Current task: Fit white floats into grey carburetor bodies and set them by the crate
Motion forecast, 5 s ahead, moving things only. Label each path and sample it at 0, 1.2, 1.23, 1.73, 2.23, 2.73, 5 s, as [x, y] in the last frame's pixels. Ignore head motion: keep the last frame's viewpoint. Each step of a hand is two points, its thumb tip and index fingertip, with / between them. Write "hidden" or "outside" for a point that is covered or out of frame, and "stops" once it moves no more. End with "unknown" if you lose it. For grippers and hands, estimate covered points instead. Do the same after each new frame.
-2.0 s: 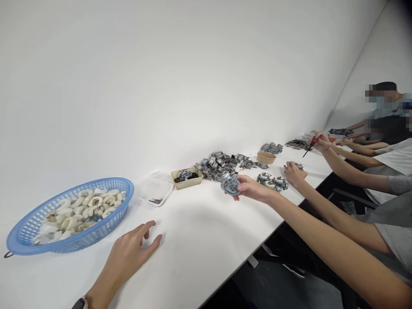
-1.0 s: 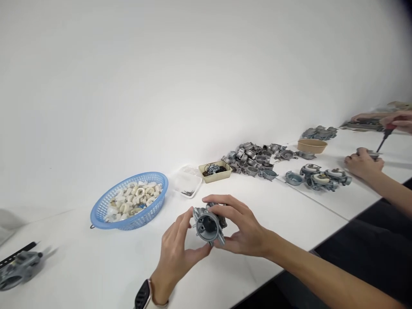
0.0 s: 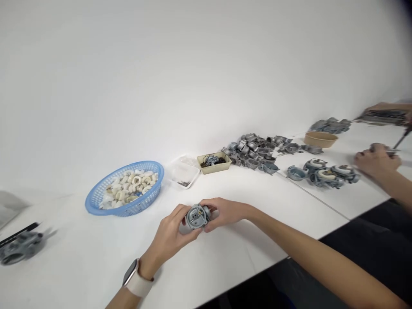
grey carburetor body: [196, 218] [195, 219] [195, 218] [195, 220] [81, 259] outside outside
left hand: [197, 228]/[196, 213] [204, 231]/[196, 209] [204, 231]/[196, 209] [204, 228]/[195, 215] [91, 258]/[81, 251] outside [29, 251]/[21, 244]
right hand: [206, 236]/[196, 217] [206, 222]/[193, 216] [206, 222]/[193, 216] [203, 228]/[192, 214] [205, 220]/[196, 207] [206, 212]/[197, 199] [209, 198]/[204, 191]

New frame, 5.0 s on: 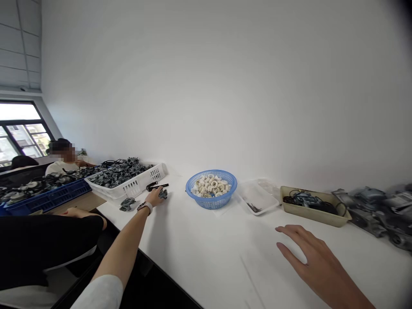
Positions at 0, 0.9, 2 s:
grey carburetor body: [163, 194] [241, 228] [250, 248]
left hand: [164, 197]/[163, 191] [222, 227]/[234, 223] [255, 271]/[261, 235]
right hand: [280, 243]/[276, 232] [262, 257]/[259, 231] [280, 251]/[273, 238]

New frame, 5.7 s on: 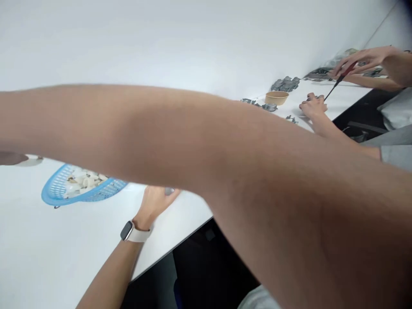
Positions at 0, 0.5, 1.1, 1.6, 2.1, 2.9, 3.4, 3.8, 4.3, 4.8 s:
white plastic float: hidden [131, 158] [175, 167] [178, 163] [172, 169] [174, 175] stops

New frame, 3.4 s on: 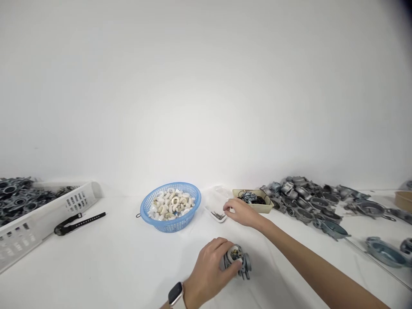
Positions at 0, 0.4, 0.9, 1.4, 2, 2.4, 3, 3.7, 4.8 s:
small metal pin: hidden hidden hidden hidden hidden [221, 212] [239, 241] stops
right hand: [227, 210]/[225, 213] [221, 218]/[218, 216] [221, 219]/[218, 215] [225, 218]/[222, 212] [225, 219]/[220, 216] [224, 212]/[222, 213] [240, 242]/[240, 240] [239, 243]/[239, 243] [239, 236]/[240, 249]

